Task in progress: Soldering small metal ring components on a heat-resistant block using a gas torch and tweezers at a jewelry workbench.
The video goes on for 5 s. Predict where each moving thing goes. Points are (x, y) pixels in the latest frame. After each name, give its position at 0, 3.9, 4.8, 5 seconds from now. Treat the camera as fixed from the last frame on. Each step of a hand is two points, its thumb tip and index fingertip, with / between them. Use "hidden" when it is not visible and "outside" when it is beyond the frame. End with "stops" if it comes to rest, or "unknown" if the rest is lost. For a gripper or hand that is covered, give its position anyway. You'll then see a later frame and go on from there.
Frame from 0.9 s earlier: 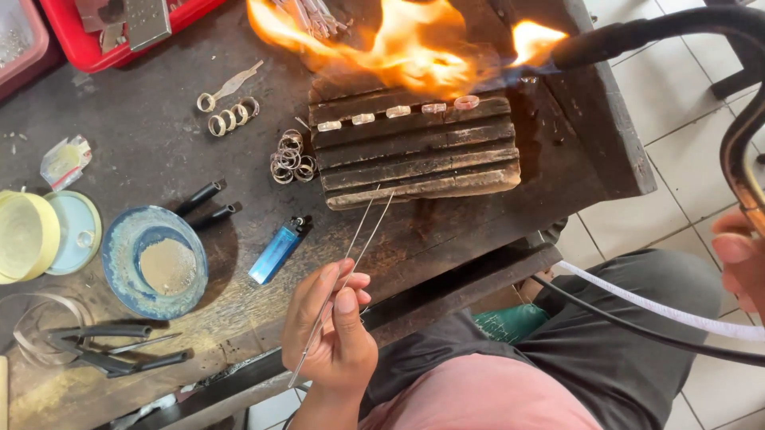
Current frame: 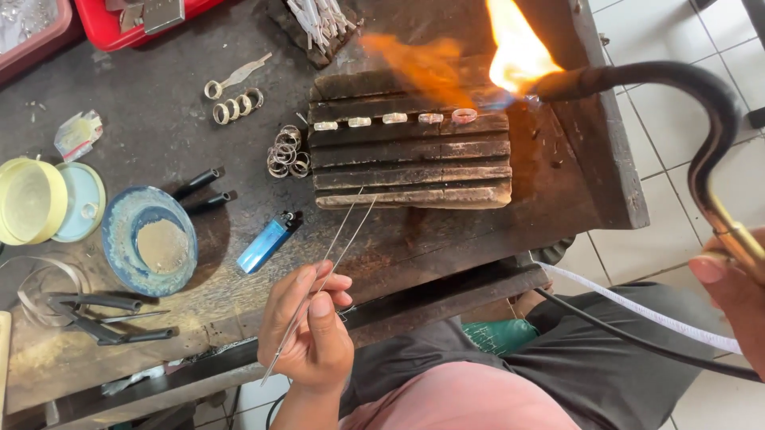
gas torch with curved neck: (710, 158) (680, 190) (644, 166) (620, 173)
steel tweezers: (318, 282) (281, 289) (282, 280) (288, 262)
left hand: (317, 296)/(312, 273) (284, 305)/(279, 281) (280, 301)/(281, 270) (291, 271)/(296, 248)
right hand: (697, 258)/(706, 258) (692, 309)/(715, 312) (640, 275)/(651, 283) unknown

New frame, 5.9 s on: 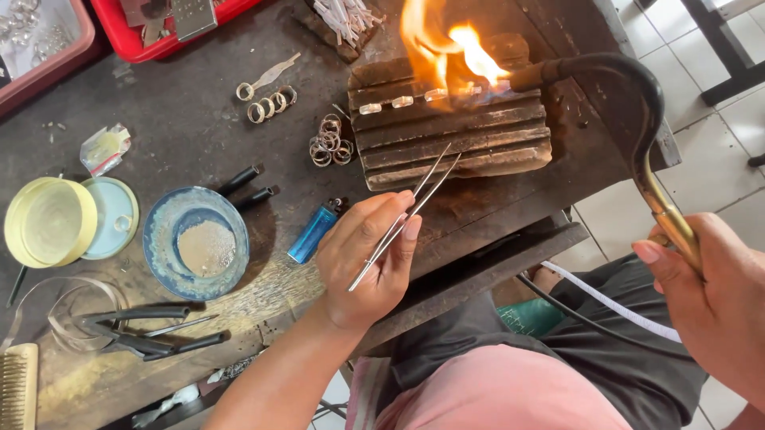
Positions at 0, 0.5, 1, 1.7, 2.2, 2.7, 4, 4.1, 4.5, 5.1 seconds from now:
gas torch with curved neck: (647, 137) (637, 139) (639, 131) (631, 129) (633, 129) (640, 128) (660, 141) (660, 141) (653, 139) (631, 135)
steel tweezers: (404, 219) (411, 215) (462, 200) (494, 169) (494, 171) (497, 170) (338, 226) (339, 225) (341, 223) (344, 220)
left hand: (414, 224)/(409, 200) (420, 220)/(413, 197) (470, 212)/(466, 186) (503, 183)/(498, 156) (501, 182)/(497, 154) (506, 181)/(503, 152) (346, 236)/(332, 212) (347, 235)/(333, 211) (347, 233)/(337, 208) (348, 233)/(339, 206)
right hand: (648, 245)/(656, 255) (643, 244)/(649, 252) (643, 233)/(650, 248) (641, 231)/(651, 243) (642, 229)/(651, 243) (642, 229)/(650, 240) (661, 251)/(670, 264) (656, 250)/(667, 272) (652, 249)/(664, 271) (640, 240)/(658, 252)

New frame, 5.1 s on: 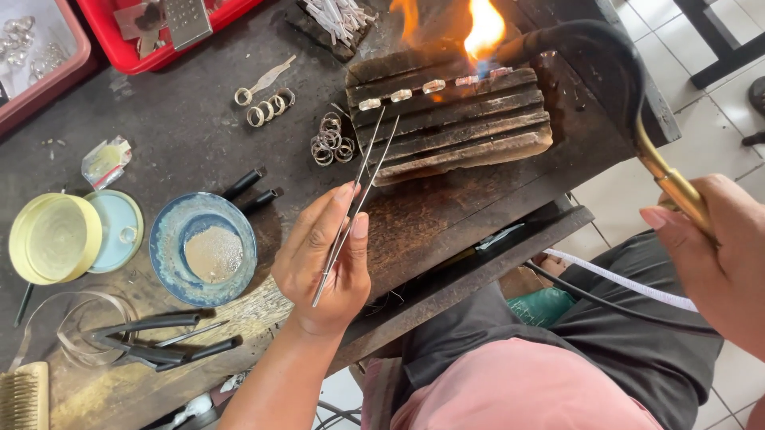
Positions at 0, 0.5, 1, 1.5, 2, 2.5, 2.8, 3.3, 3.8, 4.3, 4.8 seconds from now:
gas torch with curved neck: (633, 107) (661, 118) (656, 120) (660, 118) (646, 117) (587, 120) (570, 115) (653, 108) (675, 115) (728, 130) (662, 119)
right hand: (650, 211)/(668, 222) (660, 224)/(668, 236) (655, 221)/(663, 233) (657, 221)/(666, 235) (648, 222)/(663, 230) (648, 211)/(668, 210) (641, 200)/(669, 200) (667, 212)/(677, 207) (667, 220)/(672, 218) (680, 211)/(678, 212) (650, 219)/(652, 230)

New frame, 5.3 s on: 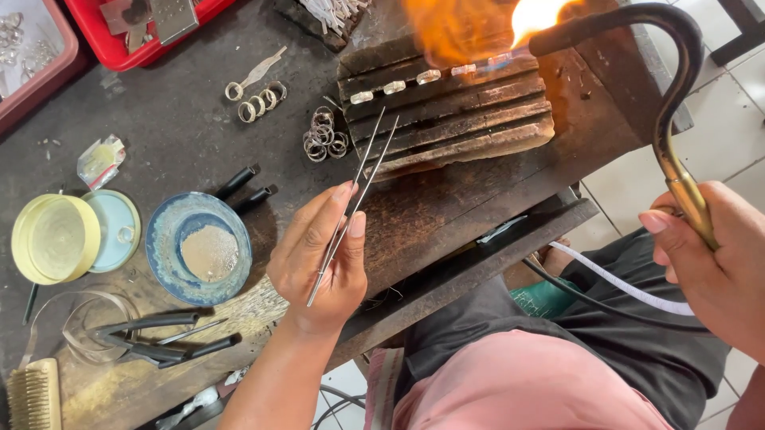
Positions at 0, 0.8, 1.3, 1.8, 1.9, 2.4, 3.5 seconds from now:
gas torch with curved neck: (667, 110) (646, 119) (641, 97) (636, 76) (635, 71) (687, 112) (671, 112)
left hand: (356, 219)/(345, 196) (355, 217)/(344, 193) (355, 217)/(343, 195) (356, 218)/(344, 194) (357, 216)/(345, 192) (356, 207)/(346, 182) (352, 205)/(339, 181)
right hand: (653, 214)/(657, 226) (692, 211)/(707, 194) unknown

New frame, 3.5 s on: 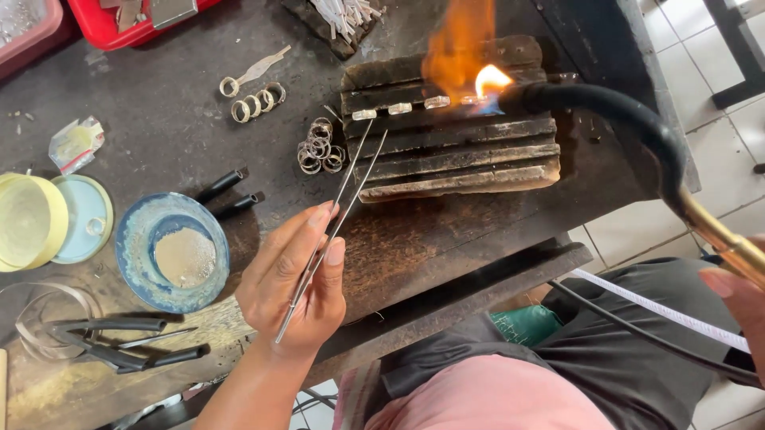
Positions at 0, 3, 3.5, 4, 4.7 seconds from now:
gas torch with curved neck: (672, 167) hidden (722, 132) (697, 147) (687, 156)
steel tweezers: (329, 233) (305, 247) (309, 249) (314, 246) (340, 243)
left hand: (335, 244)/(324, 216) (313, 252)/(305, 226) (318, 254)/(309, 229) (323, 252)/(312, 228) (349, 250)/(339, 229)

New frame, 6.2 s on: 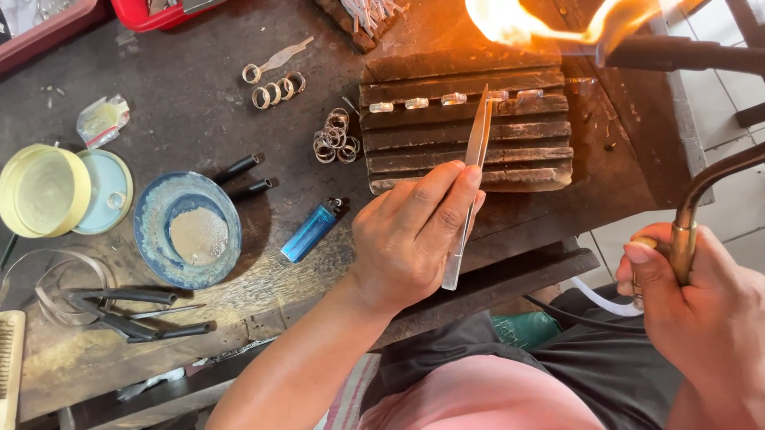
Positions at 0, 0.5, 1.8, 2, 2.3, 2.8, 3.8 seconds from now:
gas torch with curved neck: (705, 179) (708, 178) (674, 163) (651, 161) (644, 175) (620, 185) (614, 163)
steel tweezers: (469, 189) (479, 193) (395, 219) (344, 225) (321, 232) (317, 237) (324, 234)
small silver ring: (496, 96) (509, 100) (514, 114) stops
left hand: (479, 193)/(476, 171) (487, 203)/(486, 180) (404, 223)/(397, 199) (354, 233)/(344, 212) (330, 239)/(320, 217) (324, 246)/(316, 220) (331, 241)/(323, 218)
right hand: (638, 238)/(638, 249) (638, 241)/(637, 248) (636, 257)/(637, 265) (627, 260)/(633, 273) (619, 272)/(624, 281) (604, 286)/(622, 285) (603, 269)/(619, 288)

